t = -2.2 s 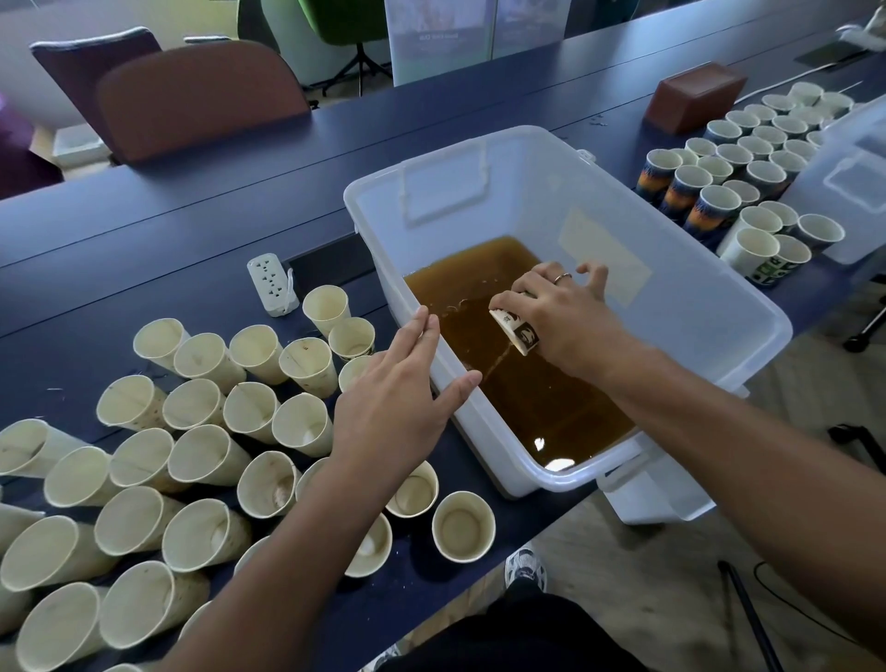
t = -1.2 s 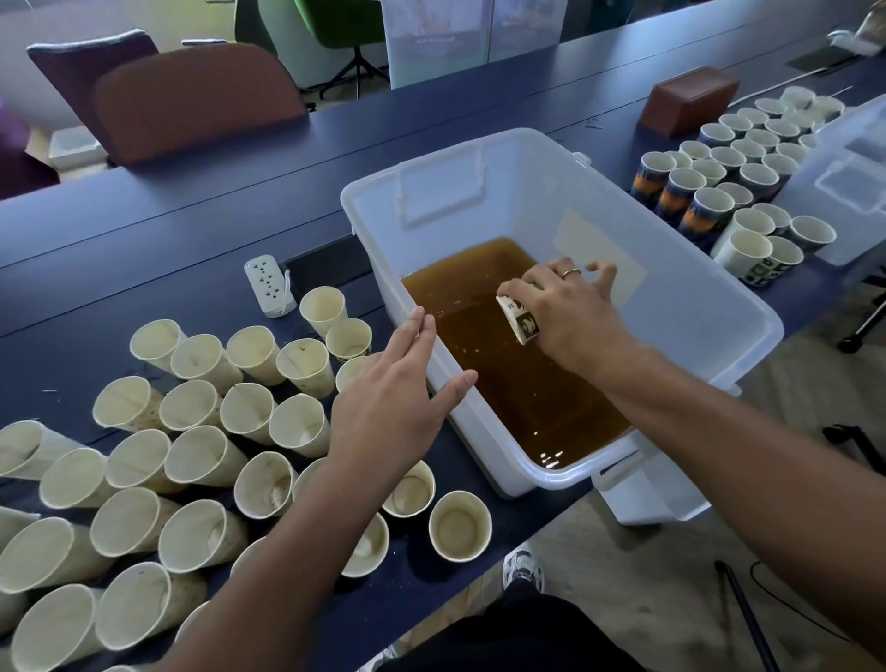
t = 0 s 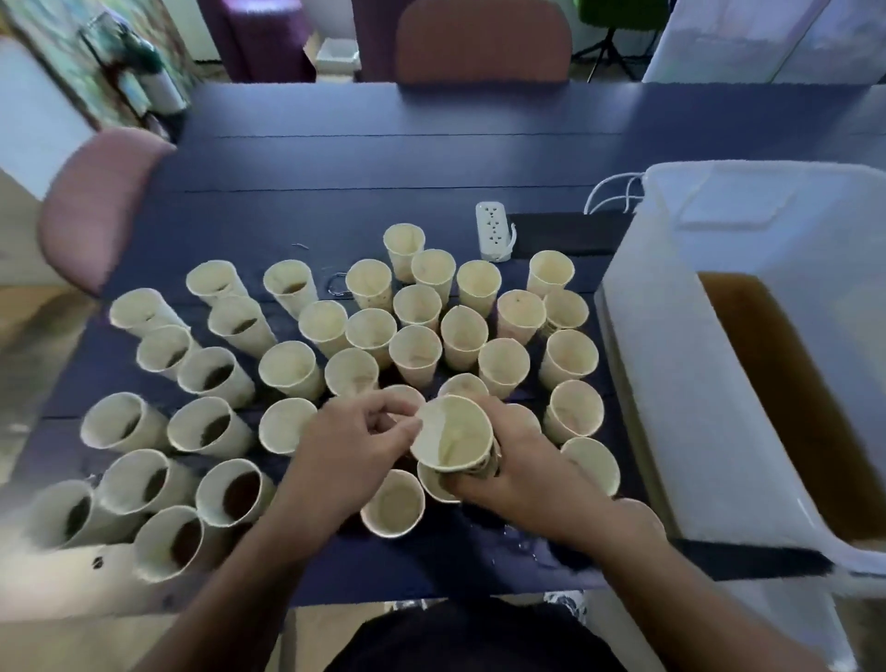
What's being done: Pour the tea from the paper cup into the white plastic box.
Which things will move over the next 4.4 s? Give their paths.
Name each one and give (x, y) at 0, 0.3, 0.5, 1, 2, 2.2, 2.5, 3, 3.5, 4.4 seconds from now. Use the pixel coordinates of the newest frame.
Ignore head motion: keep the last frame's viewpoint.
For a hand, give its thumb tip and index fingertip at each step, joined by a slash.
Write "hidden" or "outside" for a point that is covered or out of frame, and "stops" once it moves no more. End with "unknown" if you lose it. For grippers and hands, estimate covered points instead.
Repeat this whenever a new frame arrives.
paper cup with green print: (455, 436) (331, 438) (275, 427) (293, 240) (335, 264) stops
white paper cup: (291, 285) (291, 285) (291, 285) (291, 285) (291, 285) (291, 285) (288, 290) (277, 279) (350, 258) (828, 261)
left hand: (418, 423)/(425, 424) (293, 427)/(290, 438) (234, 420)/(228, 432) (178, 359)/(185, 356) (246, 315)/(244, 292) (240, 276)/(237, 266) (250, 279)/(252, 279) (246, 279)/(238, 276) (306, 229)/(312, 251) (797, 219)/(771, 260)
right hand: (440, 480)/(440, 410) (332, 507)/(327, 404) (283, 402)/(291, 394) (308, 216)/(307, 222) (350, 245)/(358, 249) (329, 215)/(350, 228) (339, 216)/(347, 214) (386, 281)/(381, 278) (396, 301)/(402, 266) (778, 309)/(885, 239)

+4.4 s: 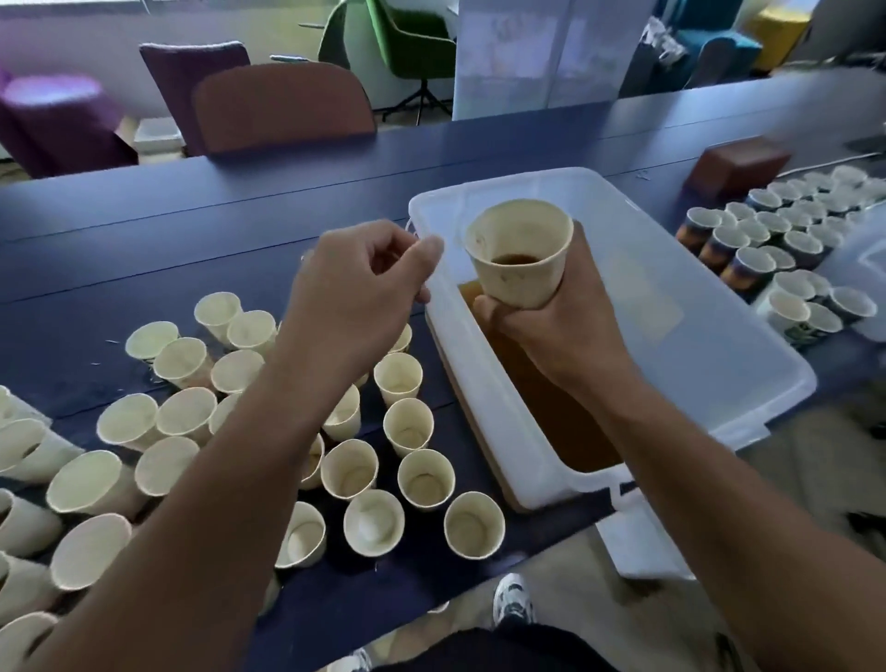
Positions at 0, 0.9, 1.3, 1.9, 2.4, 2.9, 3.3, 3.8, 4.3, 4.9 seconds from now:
white paper cup: (519, 252) (551, 321) (550, 332) (554, 332) (556, 330) (543, 340) (540, 348) (544, 359) (546, 264) (200, 467)
left hand: (433, 232)/(435, 266) (515, 371)/(488, 310) (515, 371)/(488, 310) (515, 370)/(490, 312) (515, 370)/(490, 310) (514, 370)/(489, 310) (515, 369)/(488, 310) (514, 370)/(489, 311) (456, 314)/(451, 280) (141, 456)/(147, 465)
right hand: (475, 301)/(526, 231) (549, 360)/(562, 301) (556, 364)/(562, 307) (565, 361)/(566, 306) (567, 348)/(567, 301) (573, 353)/(547, 306) (578, 349)/(544, 307) (575, 366)/(544, 323) (521, 309)/(567, 240) (198, 517)/(212, 441)

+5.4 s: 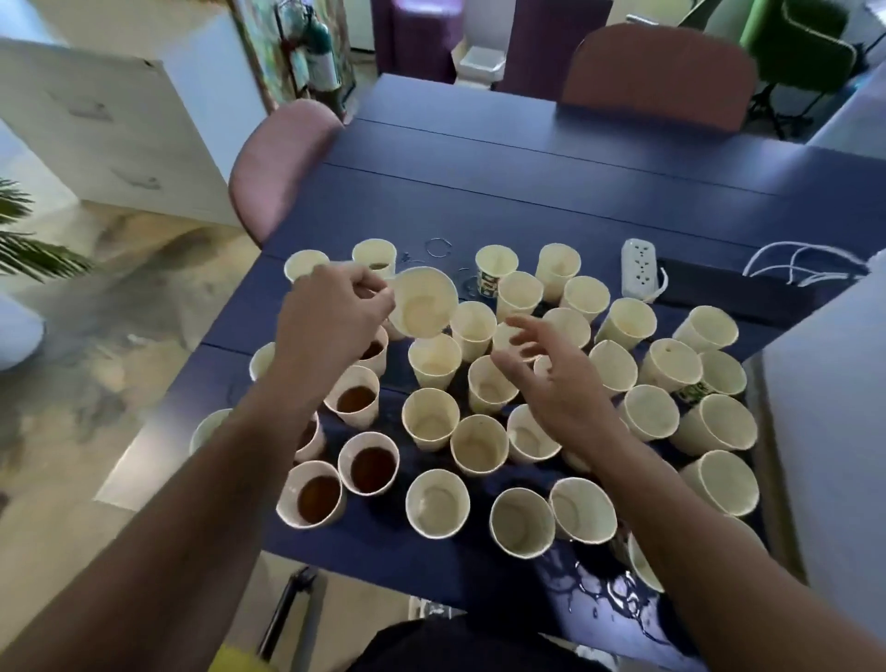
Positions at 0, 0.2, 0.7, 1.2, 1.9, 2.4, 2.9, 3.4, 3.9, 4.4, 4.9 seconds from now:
white paper cup: (422, 302) (433, 266) (445, 286) stops
white paper cup: (397, 310) (397, 310) (397, 310) (391, 306) (422, 275) (619, 347) outside outside outside outside outside
left hand: (392, 284)/(388, 288) (411, 243)/(406, 245) (416, 269)/(420, 268) (388, 279)/(392, 284) (407, 244)/(395, 254) (591, 307)/(580, 331) outside outside outside outside outside
right hand: (497, 348)/(505, 317) (487, 372)/(490, 344) (486, 373)/(491, 340) (482, 364)/(482, 333) (479, 358)/(480, 324) (541, 377)/(598, 308) outside outside outside outside outside

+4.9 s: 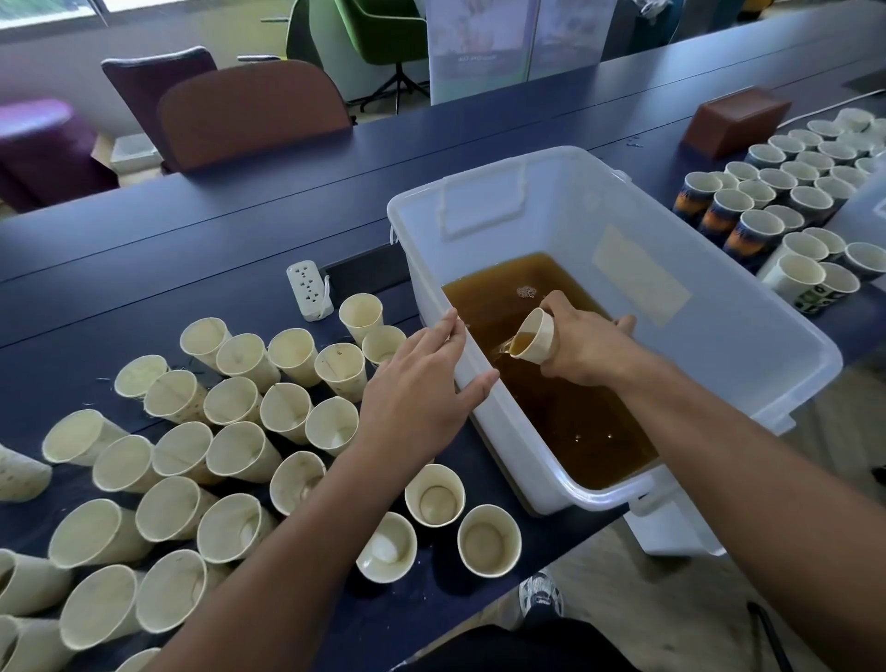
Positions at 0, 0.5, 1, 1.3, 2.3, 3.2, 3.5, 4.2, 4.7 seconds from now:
white paper cup: (532, 337) (532, 334) (537, 350) (535, 341) (520, 265) (84, 536) (4, 479) (55, 508) (49, 505)
white paper cup: outside outside outside outside outside outside outside (15, 650) outside
left hand: (495, 361)/(463, 304) (494, 363)/(462, 304) (494, 362)/(462, 303) (494, 361)/(462, 304) (467, 376)/(458, 327) (77, 605)/(17, 579) outside outside outside
right hand: (546, 361)/(544, 312) (546, 358)/(537, 305) (557, 367)/(539, 326) (555, 355)/(542, 309) (494, 284)/(528, 226) (25, 516)/(9, 528) outside (29, 482)/(65, 488) (56, 582)/outside

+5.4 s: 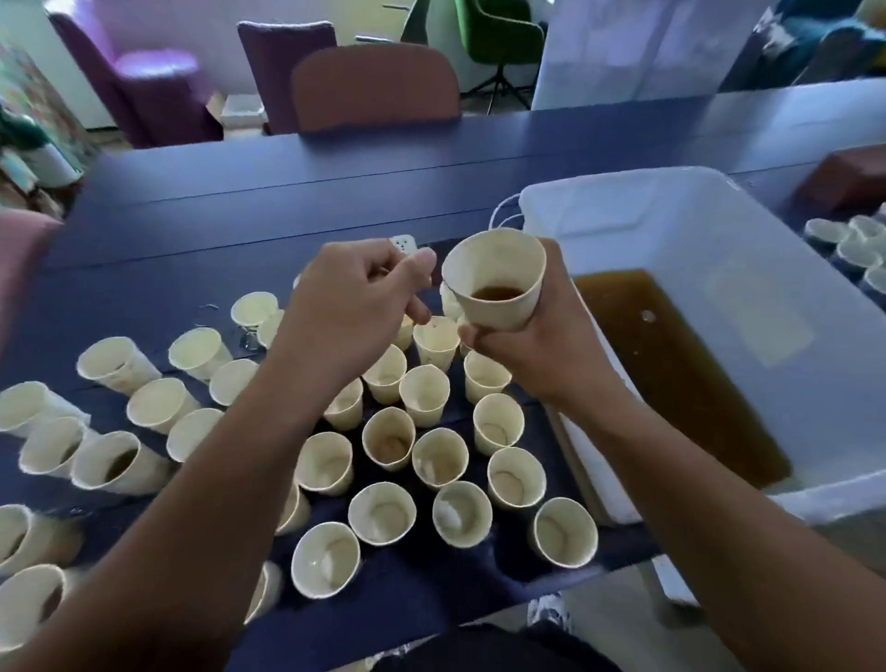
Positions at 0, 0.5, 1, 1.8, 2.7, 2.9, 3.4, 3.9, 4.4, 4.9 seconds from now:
white paper cup: (494, 278) (709, 293) (709, 323) (698, 310) (691, 308) (680, 339) (543, 290) (197, 476) (82, 525) (120, 528)
left hand: (427, 242)/(429, 288) (626, 334)/(615, 299) (644, 369)/(610, 305) (639, 371)/(606, 308) (641, 370)/(607, 308) (643, 371)/(612, 307) (507, 265)/(513, 277) (147, 475)/(156, 486) (36, 532)/(44, 536) (113, 519)/(96, 522)
right hand: (457, 331)/(500, 247) (689, 338)/(722, 271) (716, 360)/(721, 303) (745, 307)/(696, 262) (734, 317)/(703, 272) (706, 362)/(688, 312) (506, 348)/(542, 259) (224, 538)/(208, 433) (156, 548)/(133, 519) (172, 539)/(159, 511)

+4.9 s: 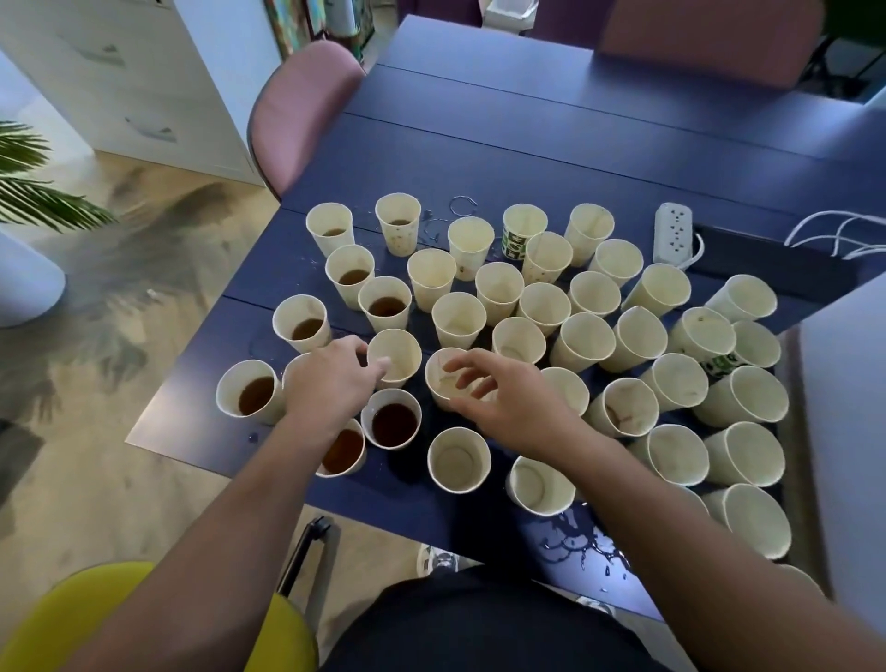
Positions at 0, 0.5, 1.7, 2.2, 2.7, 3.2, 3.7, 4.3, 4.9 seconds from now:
white paper cup with small dots: (392, 418) (392, 418) (667, 395) outside outside outside outside stops
left hand: (391, 353)/(368, 347) (373, 395)/(366, 400) (685, 368)/(679, 391) outside outside outside outside outside outside
right hand: (449, 398)/(444, 369) (464, 405)/(458, 379) (641, 437)/(730, 365) outside outside outside outside outside outside

